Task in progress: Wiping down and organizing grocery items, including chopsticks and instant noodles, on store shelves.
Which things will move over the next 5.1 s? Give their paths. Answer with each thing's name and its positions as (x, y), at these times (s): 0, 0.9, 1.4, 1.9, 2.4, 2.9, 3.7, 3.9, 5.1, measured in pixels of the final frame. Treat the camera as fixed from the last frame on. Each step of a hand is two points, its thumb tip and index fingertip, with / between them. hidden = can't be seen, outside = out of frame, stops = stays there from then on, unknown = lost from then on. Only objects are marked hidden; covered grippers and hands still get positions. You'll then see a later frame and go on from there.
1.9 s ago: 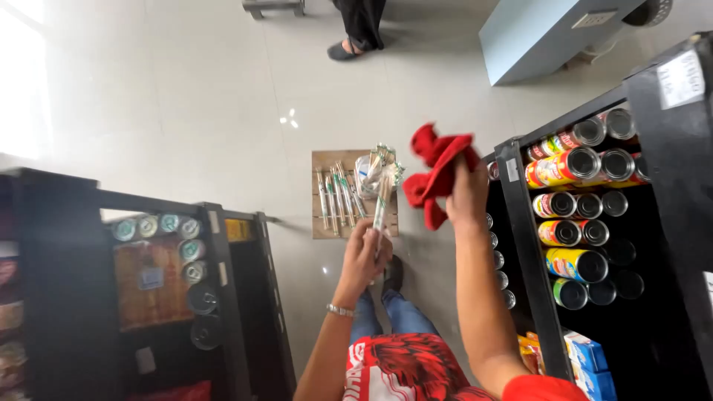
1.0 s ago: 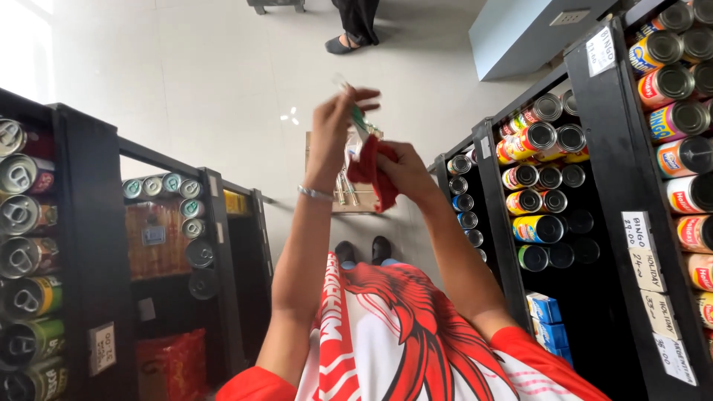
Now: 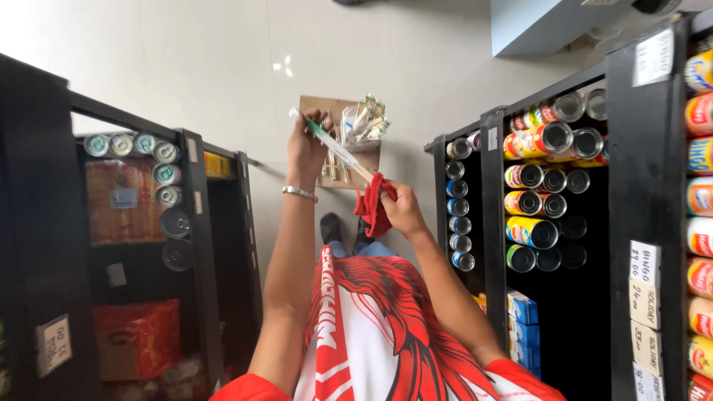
red cloth: (373, 206) (364, 156) (364, 164) (359, 194) (343, 176) (356, 139) (357, 189) (359, 170) (365, 195)
wrapped chopstick pair: (338, 150) (360, 141) (367, 143) (367, 143) (367, 143) hidden hidden hidden hidden
wrapped chopstick pair: (316, 150) (316, 150) (316, 150) (322, 143) (341, 164) (356, 171) (376, 146) (352, 98) (323, 140)
left hand: (297, 115)/(315, 114) (323, 167)/(325, 166) (327, 158)/(323, 155) (335, 158)/(331, 156) (338, 175)/(339, 173) (347, 186)/(351, 200) (303, 139)/(316, 130) (351, 124)/(373, 123) (274, 114)/(289, 114)
right hand: (377, 189)/(370, 189) (369, 148)/(370, 152) (369, 158)/(368, 158) (369, 187)/(364, 185) (347, 171)/(348, 161) (375, 115)/(364, 116) (378, 127)/(366, 124) (358, 143)/(346, 140) (370, 173)/(364, 179)

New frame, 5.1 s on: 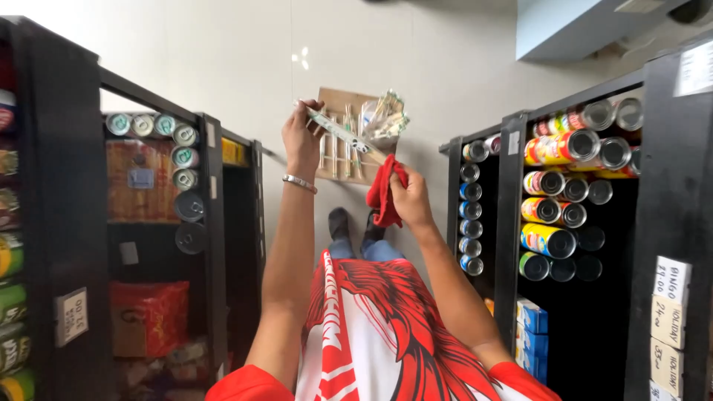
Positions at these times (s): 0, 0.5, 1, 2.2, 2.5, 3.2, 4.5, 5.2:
red cloth: (384, 192) (391, 156) (385, 138) (372, 176) (360, 162) (396, 116) (395, 177) (388, 193)
wrapped chopstick pair: (343, 134) (392, 124) (383, 115) hidden hidden hidden hidden hidden
wrapped chopstick pair: (348, 145) (348, 145) (348, 145) (344, 132) (367, 151) (401, 113) (392, 86) (340, 82)
left hand: (298, 103)/(312, 104) (357, 152)/(367, 158) (337, 161)/(344, 164) (344, 138)/(341, 139) (359, 164)/(362, 165) (382, 142)/(387, 147) (406, 53)/(431, 68) (316, 34)/(345, 45)
right hand: (391, 170)/(385, 176) (400, 135)/(400, 144) (399, 129)/(398, 137) (393, 169)/(382, 167) (365, 153)/(362, 154) (411, 92)/(401, 99) (401, 146)/(388, 151) (392, 166)/(378, 169)

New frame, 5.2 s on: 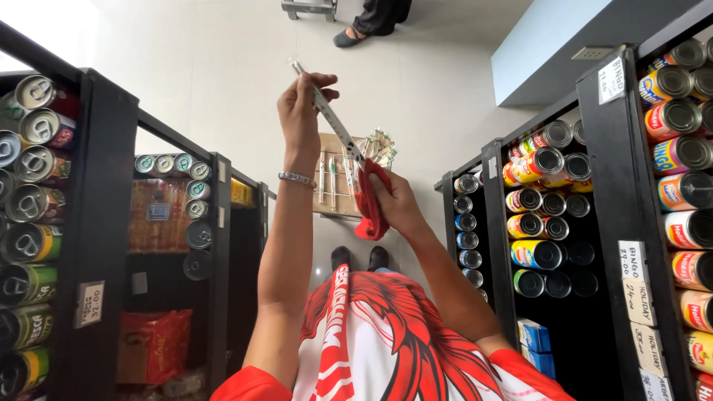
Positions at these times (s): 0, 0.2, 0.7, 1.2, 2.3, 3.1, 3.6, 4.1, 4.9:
red cloth: (371, 200) (376, 204) (405, 170) (375, 186) (381, 171) (388, 175) (384, 170) (386, 174) (381, 193)
wrapped chopstick pair: (329, 114) (325, 123) (374, 160) (367, 180) hidden hidden hidden hidden hidden
left hand: (305, 74)/(328, 82) (294, 95)/(314, 98) (336, 173)/(337, 171) (359, 190)/(361, 185) (372, 150)/(369, 128) (384, 161)/(377, 132) (387, 156)/(387, 143) (389, 155)/(384, 139) (374, 159)/(368, 142)
right hand: (372, 176)/(362, 181) (380, 172)/(369, 170) (423, 147)/(421, 143) (384, 171)/(389, 160) (382, 168)/(387, 159) (389, 173)/(390, 157) (389, 168)/(392, 149) (390, 172)/(390, 155) (389, 189)/(396, 182)

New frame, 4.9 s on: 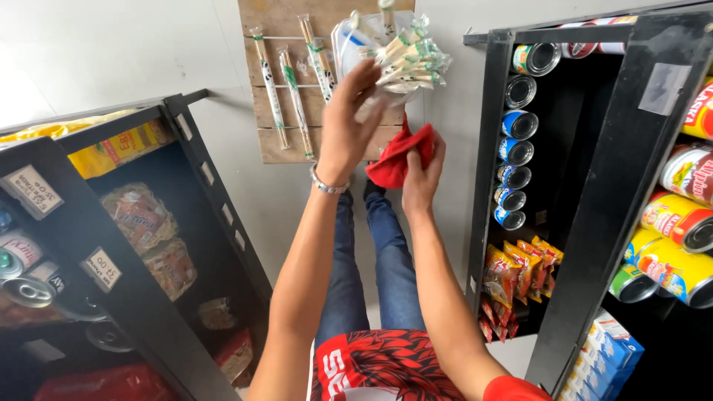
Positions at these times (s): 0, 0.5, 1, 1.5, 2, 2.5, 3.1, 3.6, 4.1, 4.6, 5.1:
red cloth: (399, 156) (373, 129) (369, 137) (351, 240) (564, 352) outside outside (475, 356) (407, 205) (367, 110) (355, 171)
wrapped chopstick pair: (322, 72) (322, 72) (305, 79) (361, 193) (332, 360) outside outside (394, 352) (380, 157) (372, 79) hidden
left hand: (386, 106)/(368, 60) (336, 112)/(323, 103) (323, 114)/(316, 115) (345, 250)/(342, 232) outside/(371, 381) outside unknown
right hand: (415, 150)/(427, 128) (351, 120)/(369, 105) (370, 137)/(374, 126) (363, 239)/(365, 216) outside/(631, 259) outside outside (473, 342)/(482, 303) (440, 166)/(446, 157) (386, 90)/(392, 73) (372, 163)/(367, 146)

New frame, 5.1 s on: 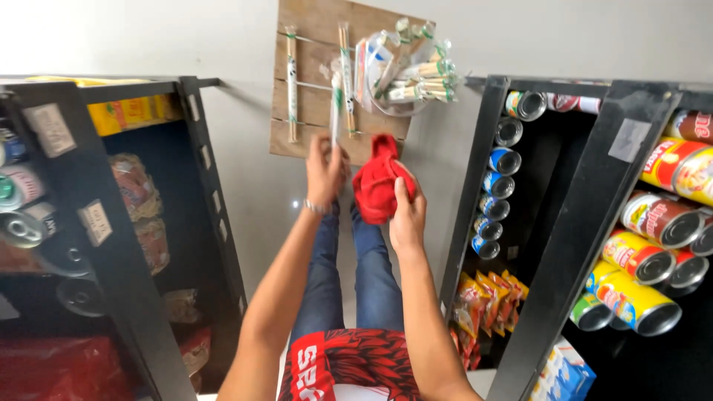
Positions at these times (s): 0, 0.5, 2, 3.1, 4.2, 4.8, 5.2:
red cloth: (379, 184) (410, 242) outside outside (431, 176) (393, 327) outside
wrapped chopstick pair: (335, 109) (453, 207) outside (366, 275) (404, 116) (404, 116) hidden
wrapped chopstick pair: (292, 85) (292, 85) hidden hidden (288, 102) (472, 275) outside
left hand: (339, 146)/(336, 140) (412, 271)/(405, 270) unknown
right hand: (396, 178)/(392, 163) (434, 227)/(427, 218) outside (485, 384)/(477, 358) (458, 170)/(472, 153) (427, 337)/(434, 299) outside

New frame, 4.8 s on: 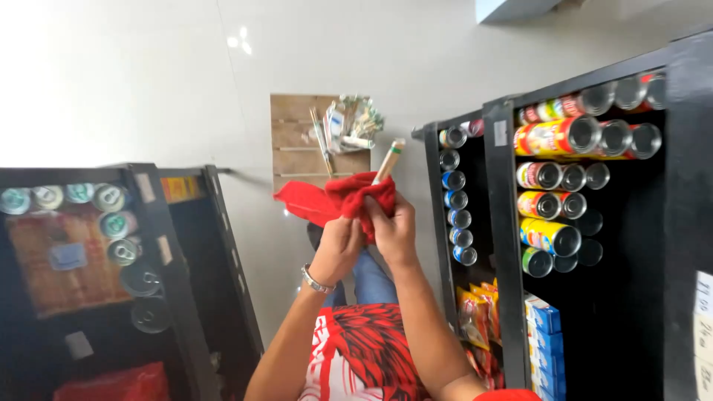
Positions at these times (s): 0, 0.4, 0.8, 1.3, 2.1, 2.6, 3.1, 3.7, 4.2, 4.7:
red cloth: (348, 200) (407, 186) (459, 171) (408, 267) (400, 275) (351, 240) (366, 201) (357, 165) (354, 200) (352, 197)
wrapped chopstick pair: (382, 173) (391, 230) (341, 213) (392, 260) (315, 225) (305, 208) (318, 142) hidden hidden hidden
left hand: (359, 220)/(363, 227) (381, 253)/(382, 258) (340, 249)/(358, 262) (328, 241)/(345, 212) (238, 156)/(280, 173) (252, 163)/(280, 179) (307, 148)/(305, 140) (353, 151)/(351, 145) (339, 169)/(330, 168) (311, 184)/(306, 183)
right hand: (363, 198)/(364, 184) (424, 165)/(410, 163) (536, 131)/(498, 111) (392, 250)/(381, 244) (390, 265)/(375, 246) (347, 253)/(344, 240) (362, 194)/(363, 190) (352, 162)/(357, 154) (359, 196)/(363, 184) (348, 202)/(348, 188)

